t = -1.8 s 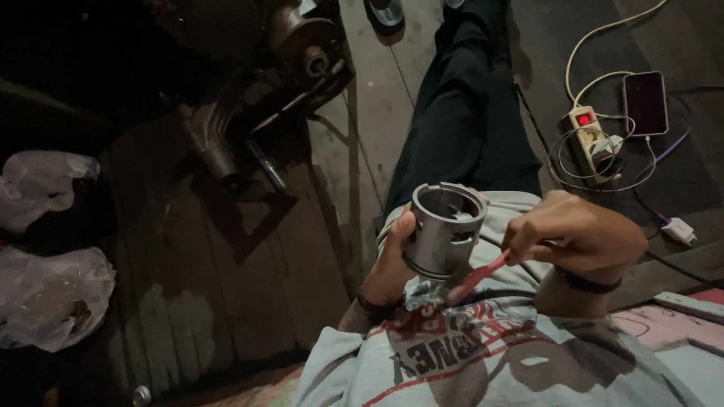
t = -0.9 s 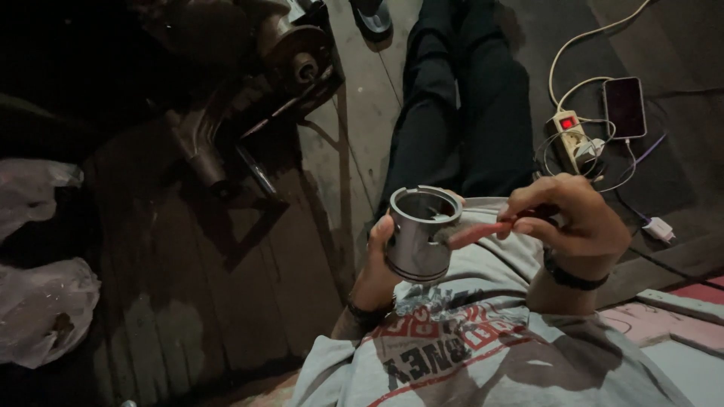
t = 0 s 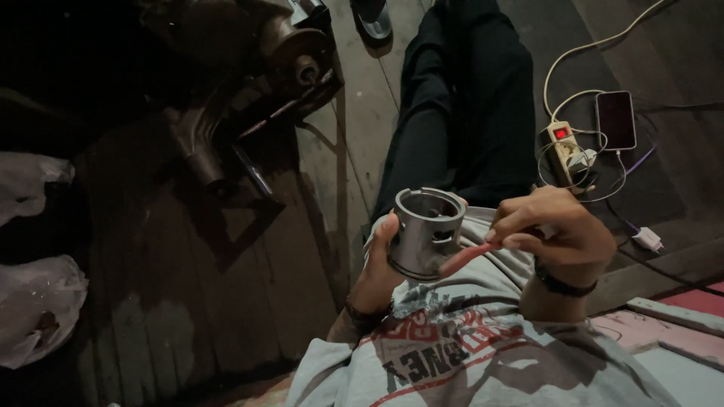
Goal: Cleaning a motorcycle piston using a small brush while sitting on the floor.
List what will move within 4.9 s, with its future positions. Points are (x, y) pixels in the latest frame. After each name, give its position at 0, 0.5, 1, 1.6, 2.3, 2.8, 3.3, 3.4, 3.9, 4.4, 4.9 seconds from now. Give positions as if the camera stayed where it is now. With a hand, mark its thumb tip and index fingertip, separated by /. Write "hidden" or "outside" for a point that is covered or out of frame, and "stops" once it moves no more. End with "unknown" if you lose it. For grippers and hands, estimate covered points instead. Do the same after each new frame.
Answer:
silver metal piston: (427, 233) (428, 232) (414, 224) (428, 237) (427, 233) (429, 214) (411, 215) stops
small red-handled brush: (492, 245) (494, 239) (493, 212) (492, 215) (495, 212) (474, 239) (486, 218) (486, 222) (477, 229) (494, 213) (471, 233)
left hand: (398, 218)/(449, 199) (397, 220)/(446, 202) (381, 210)/(439, 192) (397, 217)/(458, 202) (395, 216)/(446, 202) (397, 222)/(434, 185) (367, 224)/(421, 184) (370, 226)/(422, 183) (385, 237)/(414, 188) (377, 230)/(419, 190) (384, 232)/(419, 185)
right hand: (506, 249)/(498, 245) (503, 241)/(490, 228) (497, 227)/(496, 212) (503, 230)/(500, 218) (504, 232)/(500, 216) (496, 236)/(484, 227) (497, 229)/(492, 215) (495, 231)/(491, 220) (488, 235)/(485, 225) (504, 224)/(498, 212) (482, 238)/(481, 229)

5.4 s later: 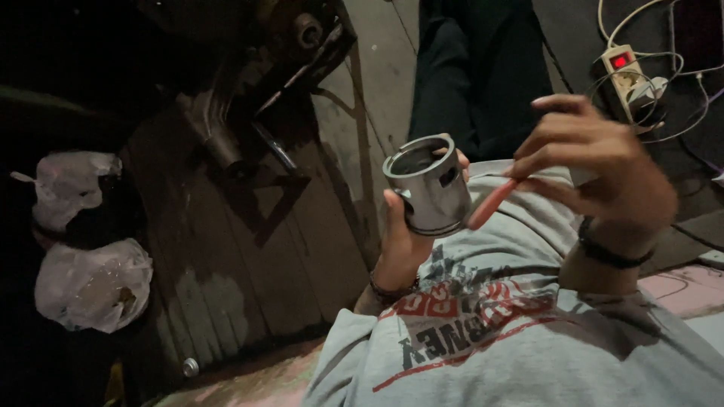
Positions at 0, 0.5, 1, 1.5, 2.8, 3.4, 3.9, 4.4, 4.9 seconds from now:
silver metal piston: (428, 185) (436, 172) (427, 167) (432, 172) (431, 187) (435, 194) (427, 191) (440, 196) (428, 187)
small red-handled brush: (511, 183) (517, 177) (481, 199) (511, 177) (511, 199) (509, 216) (500, 215) (504, 211) (495, 217)
left hand: (386, 197)/(442, 148) (415, 198)/(422, 151) (438, 195)/(408, 141) (429, 195)/(415, 144) (388, 180)/(452, 152) (402, 193)/(451, 153) (398, 201)/(433, 149) (399, 194)/(431, 151) (408, 211)/(426, 147)
right hand: (520, 197)/(517, 187) (525, 186)/(523, 173) (499, 200)/(495, 190) (516, 189)/(516, 181) (526, 206)/(520, 188) (527, 228)/(523, 219) (514, 231)/(518, 222) (513, 226)/(515, 218) (514, 221)/(508, 209)

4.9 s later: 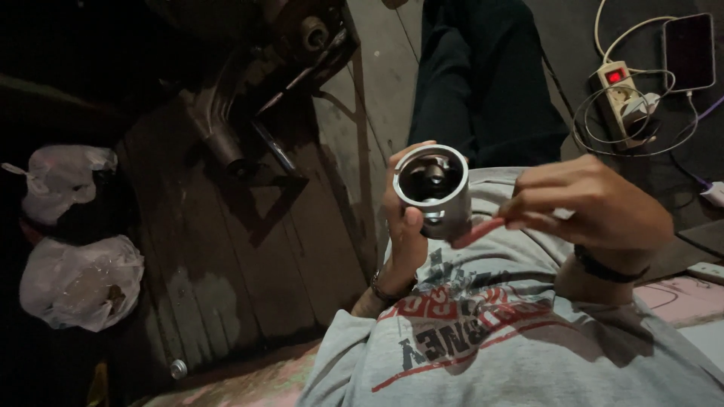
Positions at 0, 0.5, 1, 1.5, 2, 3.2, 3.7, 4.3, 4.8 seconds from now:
silver metal piston: (433, 191) (441, 193) (435, 193) (437, 193) (422, 196) (456, 198) (436, 202) (460, 201) (456, 183)
small red-handled brush: (498, 223) (515, 199) (504, 211) (506, 202) (507, 186) (530, 183) (581, 136) (600, 99) (666, 154)
left hand: (414, 214)/(431, 151) (422, 211)/(438, 150) (417, 208)/(435, 150) (421, 208)/(440, 151) (377, 183)/(447, 157) (424, 197)/(468, 166) (389, 180)/(455, 162) (445, 214)/(481, 164) (489, 218)/(448, 140)
right hand: (517, 227)/(511, 215) (524, 207)/(517, 193) (515, 219)/(509, 204) (518, 211)/(509, 198) (514, 196)/(515, 186) (532, 195)/(527, 177) (578, 150)/(580, 126) (606, 132)/(631, 110) (633, 179)/(604, 160)

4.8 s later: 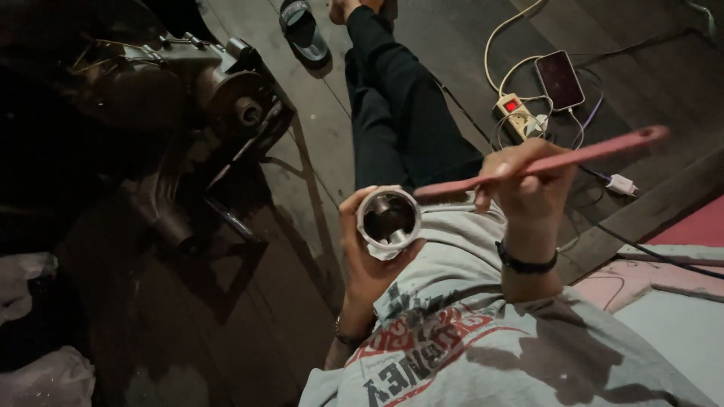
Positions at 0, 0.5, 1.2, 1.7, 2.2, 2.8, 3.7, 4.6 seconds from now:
silver metal piston: (388, 222) (399, 221) (396, 218) (394, 216) (404, 234) (414, 229) (416, 239) (413, 232)
small red-handled brush: (537, 166) (481, 231) (462, 224) (489, 203) (461, 214) (519, 219) (478, 224) (522, 199)
left hand: (423, 246)/(372, 187) (421, 224)/(385, 195) (416, 214)/(391, 189) (412, 218)/(384, 191) (432, 236)/(386, 208) (440, 233)/(395, 202) (439, 263)/(413, 206) (434, 246)/(404, 201)
right hand: (520, 191)/(499, 179) (458, 245)/(441, 245) (433, 226)/(427, 238) (459, 216)/(448, 219) (423, 226)/(430, 221) (470, 232)/(470, 204) (444, 244)/(440, 222) (491, 213)/(486, 190)

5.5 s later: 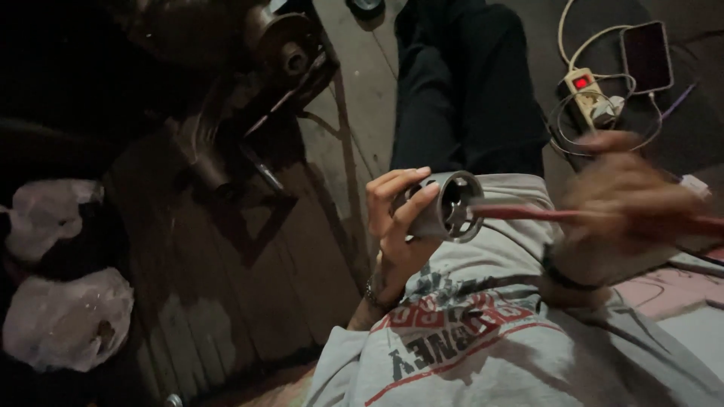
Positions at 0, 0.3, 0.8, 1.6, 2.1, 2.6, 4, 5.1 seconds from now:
silver metal piston: (443, 207) (443, 209) (464, 232) (469, 220) (464, 218) (436, 202) (510, 169) (534, 159)
small red-handled brush: (588, 218) (632, 163) (528, 200) (617, 187) (598, 177) (610, 156) (521, 129) (546, 114)
left hand: (449, 202)/(436, 187) (451, 204)/(435, 187) (475, 230)/(458, 192) (480, 223)/(469, 188) (473, 222)/(459, 189) (467, 236)/(429, 165) (441, 301)/(431, 283) (428, 276)/(452, 252)
right hand: (590, 205)/(590, 212) (593, 165)/(601, 161) (485, 204)/(474, 184) (650, 197)/(590, 193) (624, 155)/(637, 141) (708, 177)/(667, 132) (564, 146)/(528, 128) (593, 140)/(551, 116)

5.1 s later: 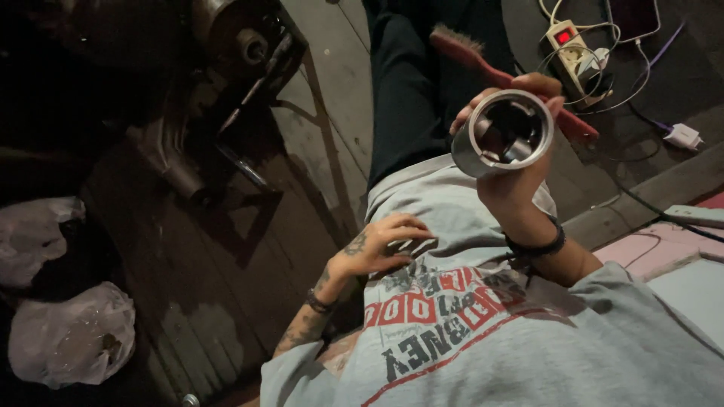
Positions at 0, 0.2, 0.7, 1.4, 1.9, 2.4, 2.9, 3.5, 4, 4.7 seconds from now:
silver metal piston: (503, 135) (516, 127) (523, 113) (392, 176) (384, 188) (396, 176) (396, 165) (399, 169) (404, 173) (418, 174)
small red-handled brush: (512, 84) (525, 69) (545, 49) (469, 134) (455, 124) (513, 97) (513, 106) (455, 189) (464, 170) (465, 177)
left hand: (410, 263)/(432, 237) (418, 226)/(423, 221) (397, 219)/(403, 212) (354, 183)/(397, 152) (345, 186)/(389, 129) (358, 171)/(408, 125) (358, 165)/(403, 120) (364, 167)/(406, 125) (368, 164)/(410, 125) (382, 165)/(428, 128)
right hand: (564, 109)/(519, 86) (585, 101)/(534, 70) (609, 85)/(547, 48) (461, 173)/(467, 140) (451, 237)/(460, 139) (508, 170)/(512, 116) (516, 171)/(513, 132) (471, 192)/(456, 175) (478, 173)/(461, 162) (479, 177)/(461, 164)

